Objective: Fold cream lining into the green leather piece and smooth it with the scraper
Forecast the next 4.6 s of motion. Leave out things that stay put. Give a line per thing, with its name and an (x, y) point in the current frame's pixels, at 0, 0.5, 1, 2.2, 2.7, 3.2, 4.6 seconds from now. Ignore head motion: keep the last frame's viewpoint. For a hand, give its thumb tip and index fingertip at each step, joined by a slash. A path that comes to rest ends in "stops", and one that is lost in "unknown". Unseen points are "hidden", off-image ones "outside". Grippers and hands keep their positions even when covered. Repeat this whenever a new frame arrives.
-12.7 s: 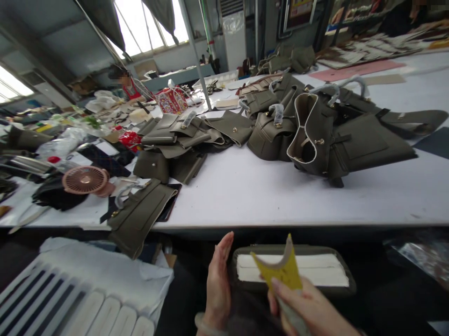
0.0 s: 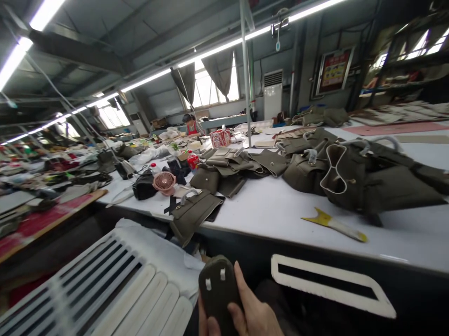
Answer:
green leather bag piece with studs: (220, 294) (241, 305) (254, 324) (264, 304) (265, 306) (265, 314) (271, 319)
right hand: (230, 305)/(233, 268) (255, 312)/(249, 288) (273, 314)/(259, 308) (277, 310)/(273, 303) (278, 309)/(274, 301) (275, 304)/(273, 298) outside

